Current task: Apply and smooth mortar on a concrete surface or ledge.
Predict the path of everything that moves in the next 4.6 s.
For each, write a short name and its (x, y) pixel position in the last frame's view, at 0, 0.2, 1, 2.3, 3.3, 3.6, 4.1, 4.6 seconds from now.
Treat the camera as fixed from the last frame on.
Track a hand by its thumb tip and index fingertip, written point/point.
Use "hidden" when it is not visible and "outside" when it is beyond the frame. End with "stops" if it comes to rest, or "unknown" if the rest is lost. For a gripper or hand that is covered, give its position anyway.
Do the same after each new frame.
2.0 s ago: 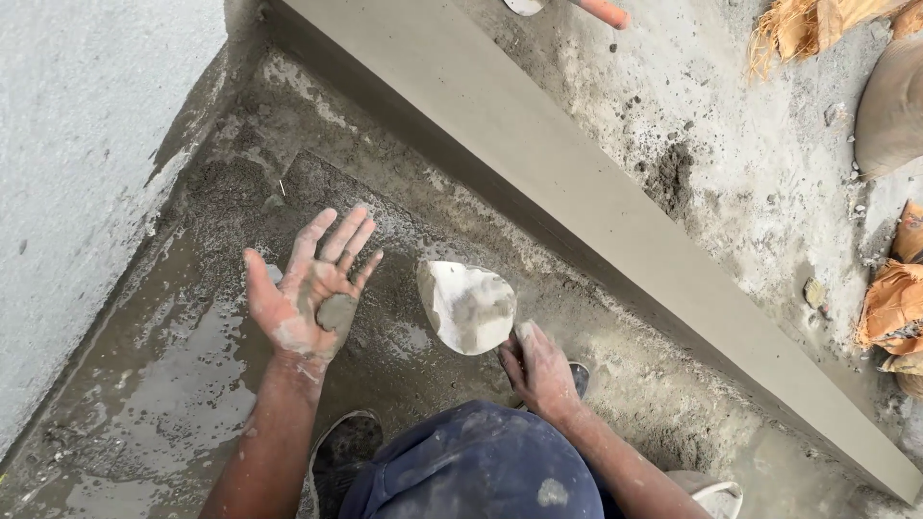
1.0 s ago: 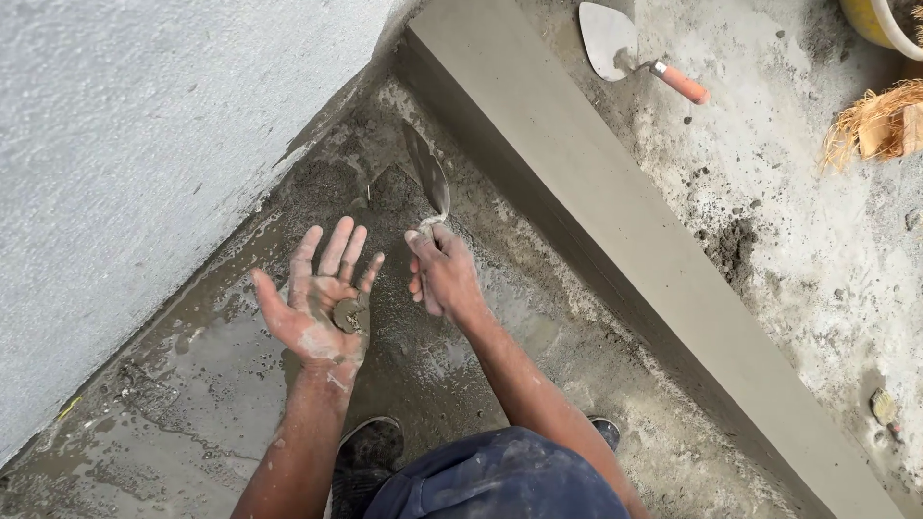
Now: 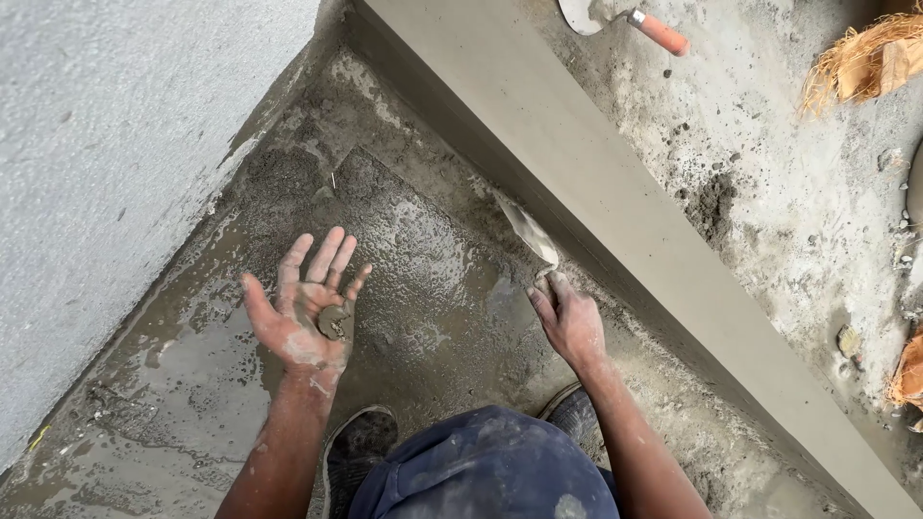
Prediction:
mortar-covered steel trowel: (535, 239) (506, 218) (467, 173) (482, 172) (492, 204) (455, 145) (420, 283) (404, 322)
small lump of gray mortar: (333, 321) (353, 317) (352, 334) (344, 353) (330, 367) (336, 359) (339, 327) hidden
left hand: (240, 283)/(310, 236) (263, 276)/(334, 230) (267, 281)/(340, 238) (257, 305)/(332, 259) (244, 324)/(315, 278) (244, 312)/(321, 262) (242, 268)/(321, 212) (261, 240)/(245, 185)
right hand: (533, 292)/(549, 291) (501, 266)/(514, 273) (458, 224)/(474, 227) (485, 225)/(496, 227) (485, 248)/(501, 247) (453, 200)/(468, 203) (464, 303)/(461, 287) (424, 348)/(425, 332)

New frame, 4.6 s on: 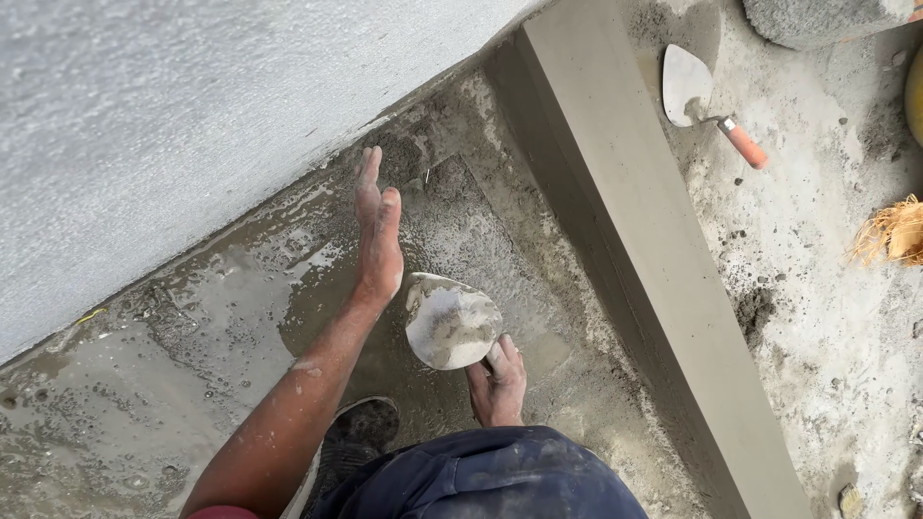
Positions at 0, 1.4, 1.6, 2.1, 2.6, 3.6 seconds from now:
mortar-covered steel trowel: (454, 323) (510, 156) (510, 141) (535, 110) (511, 153) (559, 249)
left hand: (386, 201)/(378, 155) (356, 254)/(320, 210) (355, 255)/(319, 212) (355, 251)/(321, 215) (363, 265)/(325, 217) (345, 270)/(316, 217)
right hand: (464, 353)/(471, 339) (485, 211)/(493, 228) (483, 183)/(482, 204) (503, 162)/(499, 184) (487, 208)/(486, 223) (540, 290)/(549, 303)

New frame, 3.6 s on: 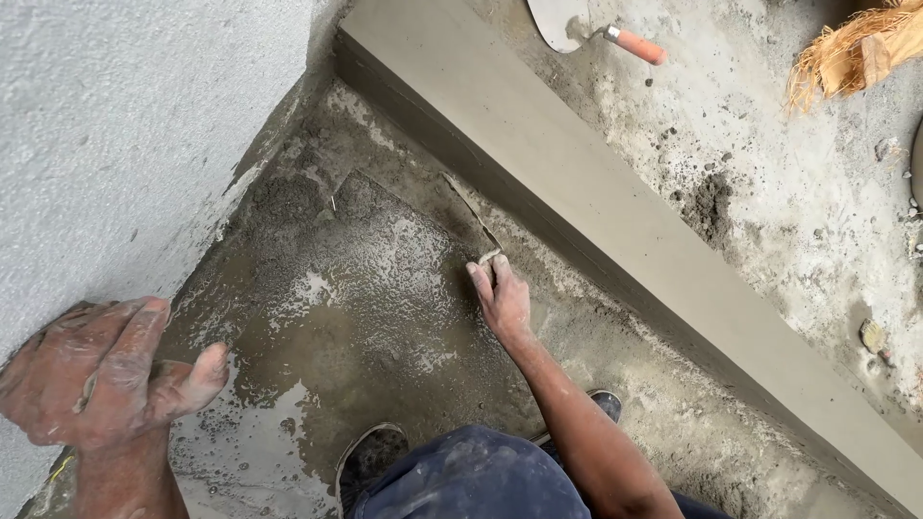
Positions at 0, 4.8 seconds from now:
mortar-covered steel trowel: (477, 221) (736, 400)
right hand: (472, 269)/(490, 275) (726, 419)/(721, 420)

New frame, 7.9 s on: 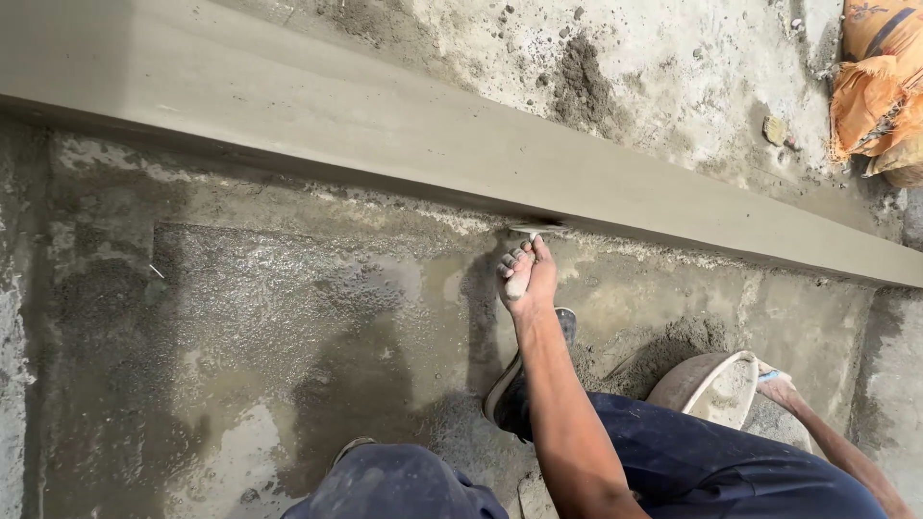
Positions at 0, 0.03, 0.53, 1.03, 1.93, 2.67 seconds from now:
mortar-covered steel trowel: (535, 232) (525, 230) (111, 258) (206, 233) (98, 121) (266, 217)
right hand: (536, 237)/(528, 249) (525, 232)/(517, 245) (140, 281)/(145, 314) (244, 302)/(263, 299) (156, 187)/(199, 199) (321, 263)/(348, 267)

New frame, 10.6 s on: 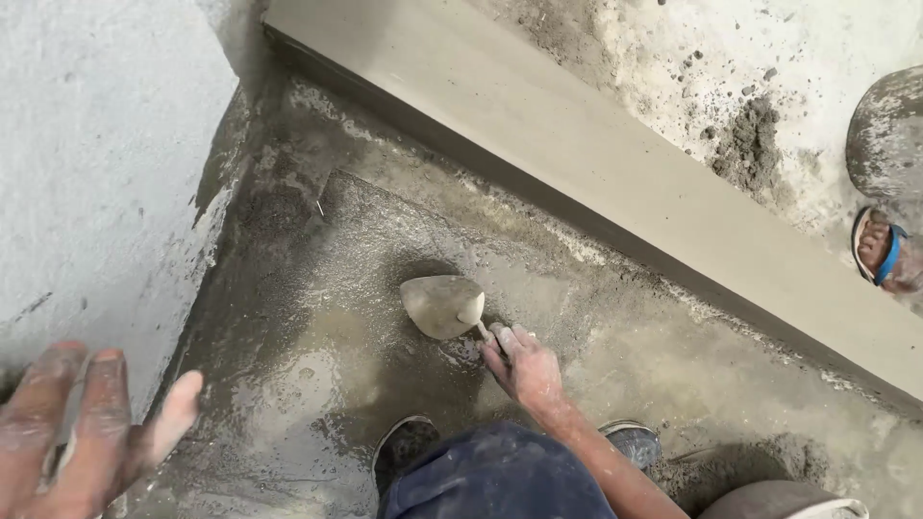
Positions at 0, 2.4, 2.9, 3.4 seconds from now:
mortar-covered steel trowel: (446, 307) (396, 152) (468, 190) (356, 140)
right hand: (483, 348)/(496, 334) (405, 202)/(425, 201) (486, 246)/(505, 232) (354, 184)/(377, 187)

